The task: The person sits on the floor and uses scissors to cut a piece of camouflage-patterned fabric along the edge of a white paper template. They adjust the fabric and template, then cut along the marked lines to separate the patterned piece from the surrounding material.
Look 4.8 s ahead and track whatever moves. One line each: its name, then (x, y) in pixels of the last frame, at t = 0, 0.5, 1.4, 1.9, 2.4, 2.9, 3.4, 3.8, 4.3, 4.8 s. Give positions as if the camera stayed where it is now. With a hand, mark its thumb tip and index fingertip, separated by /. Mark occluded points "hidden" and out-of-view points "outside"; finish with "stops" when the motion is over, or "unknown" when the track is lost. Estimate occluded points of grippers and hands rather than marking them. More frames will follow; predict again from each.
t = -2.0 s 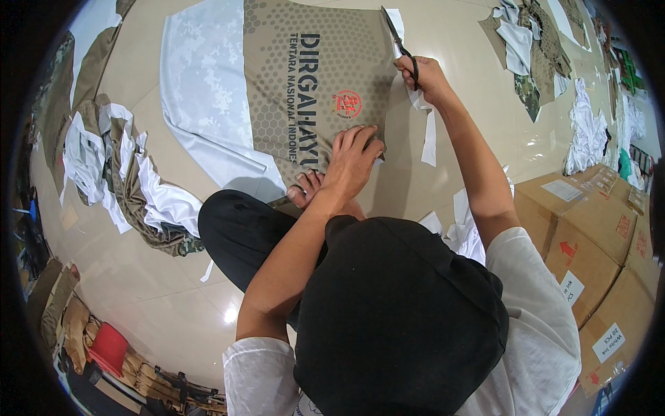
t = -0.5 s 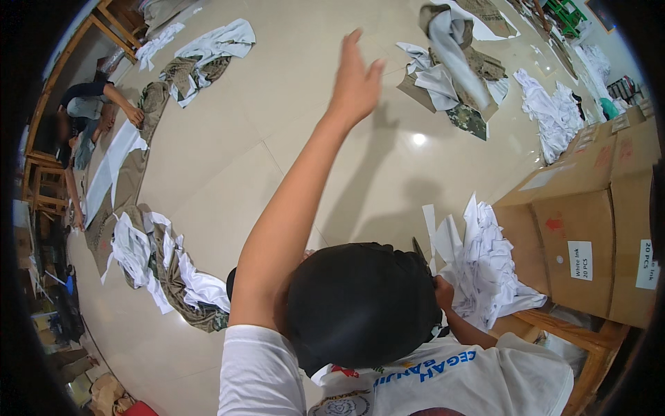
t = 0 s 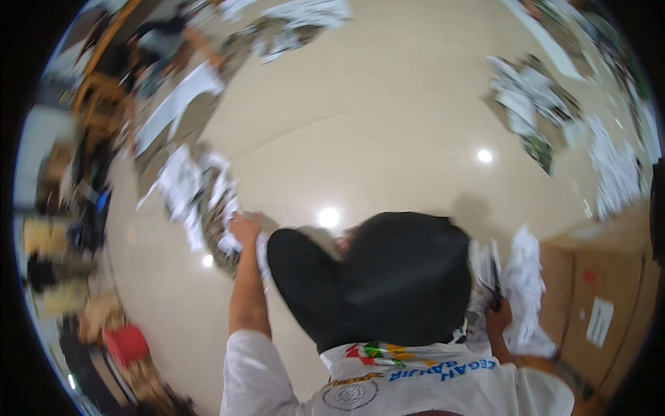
khaki camouflage fabric sheet with white border: (223, 218) (222, 237) (347, 150) (375, 146) (342, 170) (368, 194) (344, 215) (356, 208) (346, 223) (326, 247)
left hand: (255, 214)/(237, 210) (277, 187)/(270, 179) (309, 181)/(287, 188) (282, 173)/(291, 164) (342, 164)/(350, 169) (397, 207)/(386, 189) (355, 181)/(357, 169) (368, 198)/(367, 177) (354, 177)/(348, 161) (307, 204)/(303, 186)
right hand: (488, 304)/(495, 301) (479, 271)/(480, 268) (454, 235)/(458, 232) (474, 181)/(464, 170) (435, 196)/(430, 184) (407, 184)/(403, 167) (421, 166)/(416, 159) (401, 177)/(394, 163) (448, 146)/(382, 148) (468, 160)/(471, 159)

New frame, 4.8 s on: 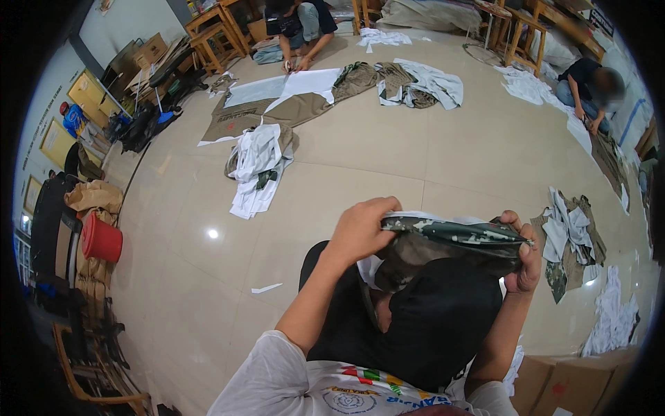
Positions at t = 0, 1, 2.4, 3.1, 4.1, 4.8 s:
khaki camouflage fabric sheet with white border: (447, 241) (433, 163) (386, 202) (408, 210) (414, 124) (428, 212)
left hand: (390, 228)/(395, 213) (236, 86)/(247, 67) (289, 248)/(264, 248) (261, 268)/(263, 270) (221, 70)/(228, 72) (184, 200)/(194, 191)
right hand: (517, 244)/(517, 247) (589, 140)/(588, 127) (474, 289)/(482, 284) (475, 292)/(475, 293) (583, 105)/(579, 99) (564, 273)/(564, 264)

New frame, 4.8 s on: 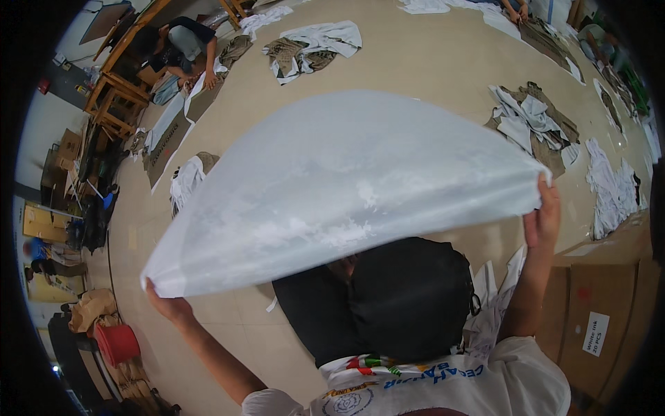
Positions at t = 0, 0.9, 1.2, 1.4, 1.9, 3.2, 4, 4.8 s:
khaki camouflage fabric sheet with white border: (348, 182) (344, 173) (346, 171) (346, 170) (354, 195) (352, 182) (355, 181) (356, 186)
left hand: (147, 279)/(152, 265) (246, 271)/(235, 260) (233, 266)/(232, 256) (212, 265)/(211, 258) (189, 284)/(188, 280) (221, 217)/(215, 216) (263, 265)/(262, 260) (259, 268)/(259, 263)
right hand: (541, 176)/(537, 164) (460, 231)/(457, 213) (469, 226)/(464, 208) (478, 222)/(471, 206) (480, 231)/(477, 225) (434, 166)/(446, 167) (456, 218)/(463, 212) (460, 227)/(465, 220)

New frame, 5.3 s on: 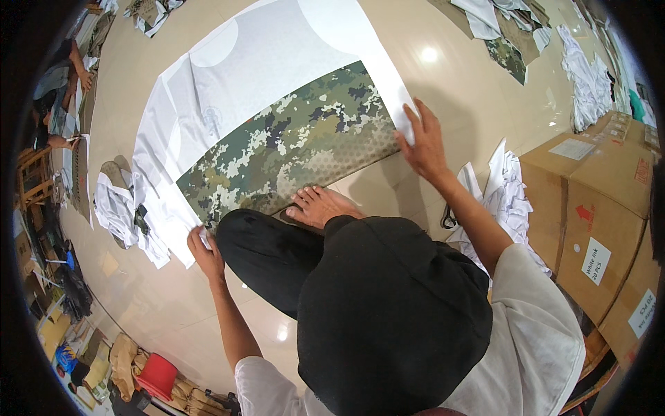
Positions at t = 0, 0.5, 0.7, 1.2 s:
khaki camouflage fabric sheet with white border: (279, 109) (255, 115) (258, 110) (258, 120)
left hand: (209, 233)/(201, 227) (175, 175)/(167, 166) (159, 146)/(147, 143) (143, 153)/(136, 157)
right hand: (399, 133)/(407, 107) (366, 112)/(383, 78) (363, 25)/(380, 4) outside

